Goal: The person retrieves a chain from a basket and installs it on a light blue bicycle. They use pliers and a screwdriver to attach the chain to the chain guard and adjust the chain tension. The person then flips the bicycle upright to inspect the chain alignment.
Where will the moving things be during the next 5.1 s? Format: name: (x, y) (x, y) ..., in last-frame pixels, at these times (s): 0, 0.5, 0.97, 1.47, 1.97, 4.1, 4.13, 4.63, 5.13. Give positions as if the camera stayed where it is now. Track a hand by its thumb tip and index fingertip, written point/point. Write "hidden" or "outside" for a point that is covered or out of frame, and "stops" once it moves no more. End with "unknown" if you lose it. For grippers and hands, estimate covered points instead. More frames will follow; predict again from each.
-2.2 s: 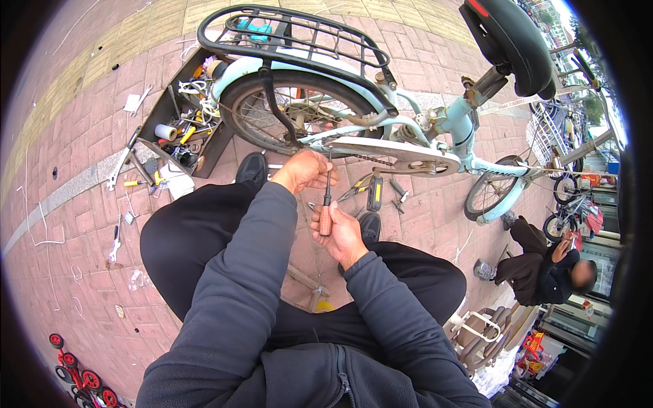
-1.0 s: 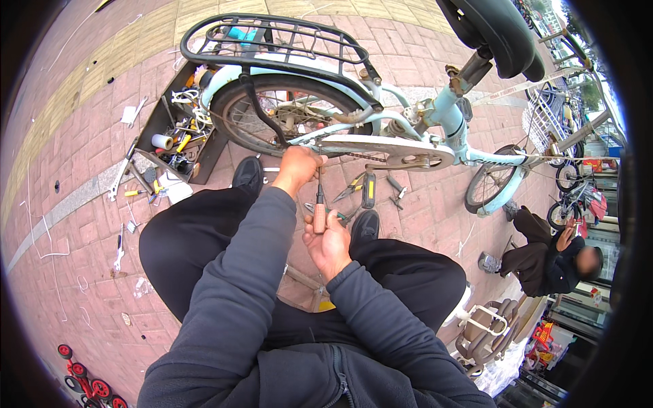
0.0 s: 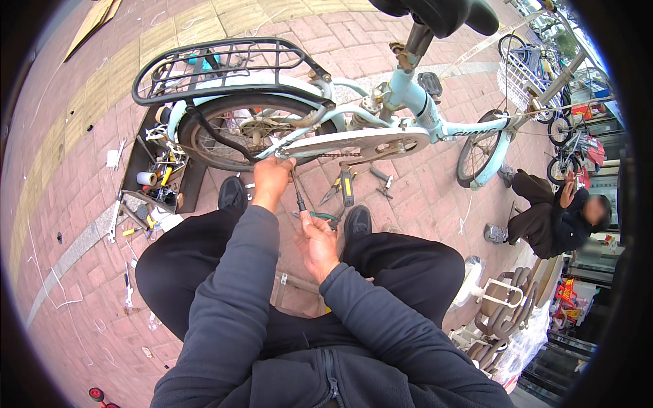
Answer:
green-handled pliers: (321, 216) (321, 216) (321, 216) (321, 216) (321, 216) (424, 167) (431, 159) (425, 128) (425, 127)
left hand: (293, 159)/(289, 169) (291, 156)/(288, 166) (291, 156)/(288, 165) (289, 125)/(285, 124) (283, 93)/(265, 58) (379, 124)/(367, 119) (380, 122)/(367, 117) (393, 111)/(375, 106) (388, 112)/(376, 108)
right hand: (317, 215)/(303, 218) (310, 217)/(301, 220) (301, 218)/(297, 213) (290, 212)/(301, 198) (296, 205)/(287, 209) (440, 201)/(425, 184) (450, 184)/(438, 170) (442, 134)/(445, 130) (444, 137)/(447, 137)

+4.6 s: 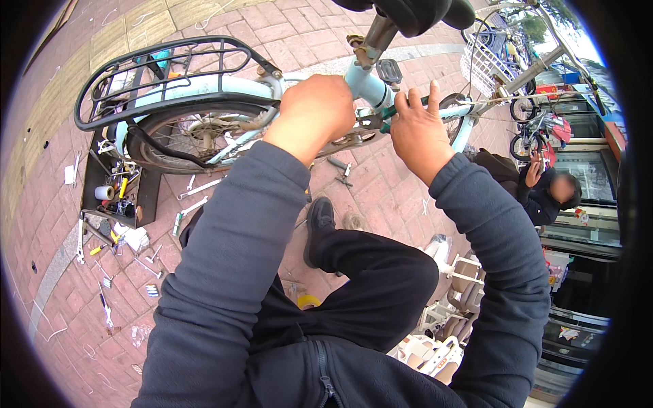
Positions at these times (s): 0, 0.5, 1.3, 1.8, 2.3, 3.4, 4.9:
light blue bicycle: (342, 104) (344, 101) (340, 101) (335, 102) (334, 101) (335, 100) (327, 98)
green-handled pliers: (384, 118) (384, 117) (385, 148) (387, 138) (370, 119) (387, 146) (360, 205)
left hand: (350, 106)/(331, 101) (345, 108)/(332, 103) (341, 129)/(341, 126) (345, 129)/(342, 128) (341, 126)/(337, 127) (339, 119)/(336, 117) (353, 126)/(350, 119)
right hand: (403, 126)/(406, 122) (404, 129)/(408, 129) (396, 161)/(386, 168) (391, 137)/(392, 151) (393, 135)/(399, 132) (404, 157)/(393, 169) (371, 227)/(371, 222)

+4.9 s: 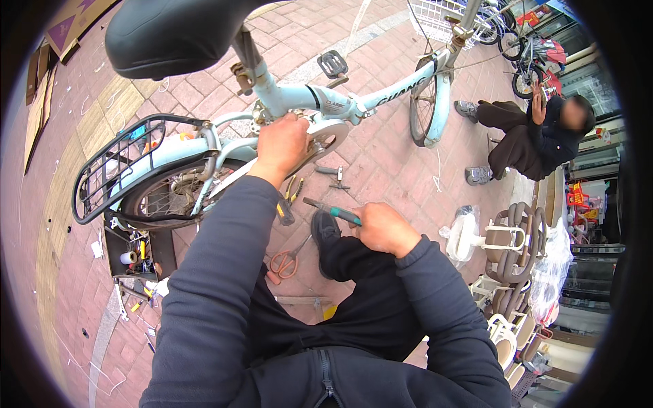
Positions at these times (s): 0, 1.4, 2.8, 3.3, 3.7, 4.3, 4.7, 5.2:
green-handled pliers: (339, 213) (325, 215) (329, 220) (326, 221) (329, 219) (331, 222) (293, 250) (293, 250)
left hand: (307, 137)/(302, 131) (287, 150)/(293, 124) (294, 140)/(296, 128) (291, 139)/(286, 134) (292, 140)/(285, 135) (242, 126)/(232, 123) (155, 145)/(136, 143) (151, 137)/(142, 146)
right hand: (358, 231)/(359, 226) (359, 234)/(363, 230) (360, 239)/(364, 233) (361, 239)/(364, 234) (359, 240)/(365, 231) (349, 242)/(357, 233) (291, 234)/(309, 218) (275, 207)/(278, 201)

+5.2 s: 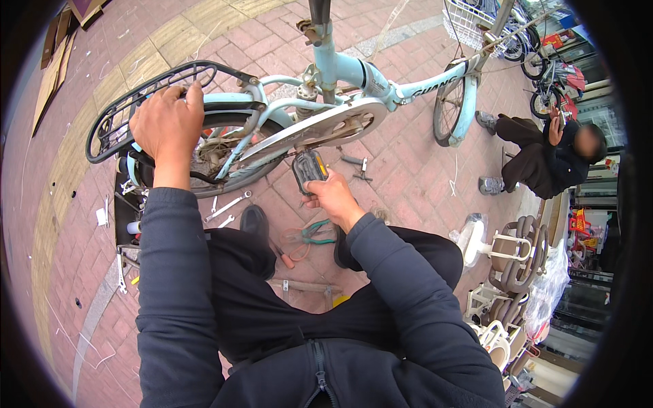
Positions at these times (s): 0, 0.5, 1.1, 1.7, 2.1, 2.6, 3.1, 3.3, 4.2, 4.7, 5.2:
light blue bicycle: (324, 97) (322, 97) (321, 96) (299, 102) (296, 102) (308, 104) (298, 103) (295, 100) (304, 99) (318, 100) (325, 97)
left hand: (193, 84)/(178, 94) (192, 85)/(174, 91) (185, 87)/(172, 89) (338, 117)/(333, 111) (340, 115)/(334, 112) (320, 113)/(321, 100) (343, 116)/(339, 109) (341, 111)/(340, 109) (337, 105)/(337, 97) (272, 105)/(272, 89) (191, 115)/(187, 94)
right hand: (307, 181)/(309, 177) (434, 123)/(403, 118) (377, 129)/(357, 130) (375, 136)/(354, 131) (368, 136)/(350, 134) (320, 191)/(321, 196) (373, 138)/(353, 135) (372, 134)/(350, 130) (351, 161)/(340, 167) (309, 234)/(310, 234) (302, 233)/(307, 230)

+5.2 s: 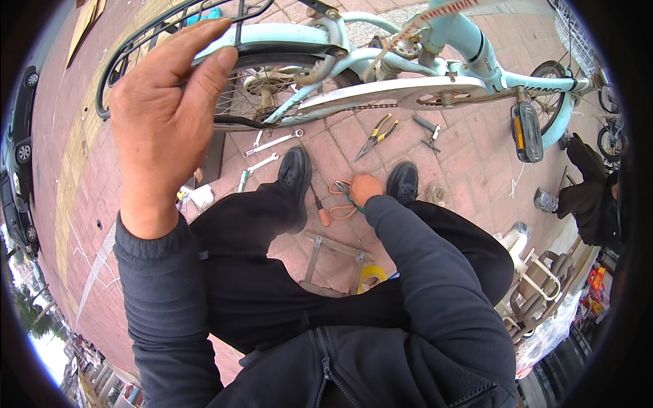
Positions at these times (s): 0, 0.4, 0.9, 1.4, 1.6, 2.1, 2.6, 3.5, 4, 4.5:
thin metal wire: hidden hidden (361, 202) (357, 200) (327, 182) (343, 170) (348, 151) (381, 243) (367, 206) (347, 164)
small green and white tube: (243, 182) (243, 182) (243, 182) (251, 181) (258, 180) (308, 176) (337, 103) hidden hidden hidden
left hand: (228, 54)/(224, 23) (207, 52)/(203, 30) (237, 166)/(235, 164) (255, 167)/(253, 164) (250, 172)/(250, 165) (311, 163)/(315, 153) (338, 97)/(356, 95) (325, 128)/(356, 130) (329, 153)/(373, 146) (319, 94)/(335, 91)
right hand: (350, 187)/(356, 185) (343, 196)/(349, 197) (362, 191)/(368, 190) (373, 192)/(377, 186) (344, 180)/(342, 165) (359, 172)/(346, 164) (350, 159)/(349, 172) (360, 206)/(358, 220) (365, 225)/(362, 235) (353, 169)/(351, 178)

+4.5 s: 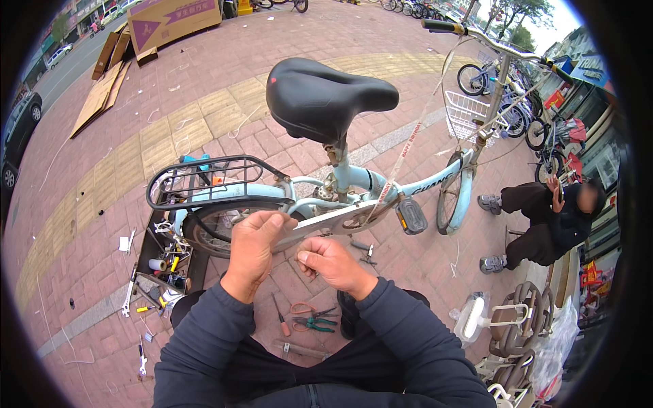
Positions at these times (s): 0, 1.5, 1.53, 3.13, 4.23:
thin metal wire: (296, 253) (301, 240) (301, 240) (304, 250) hidden
left hand: (282, 220)/(288, 219) (292, 227)/(297, 228) (292, 227)/(299, 228) (305, 244)/(306, 233) (277, 247)/(275, 248)
right hand: (300, 256)/(299, 262) (309, 243)/(303, 242) (308, 244)/(303, 243) (301, 256)/(300, 254) (327, 248)/(332, 249)

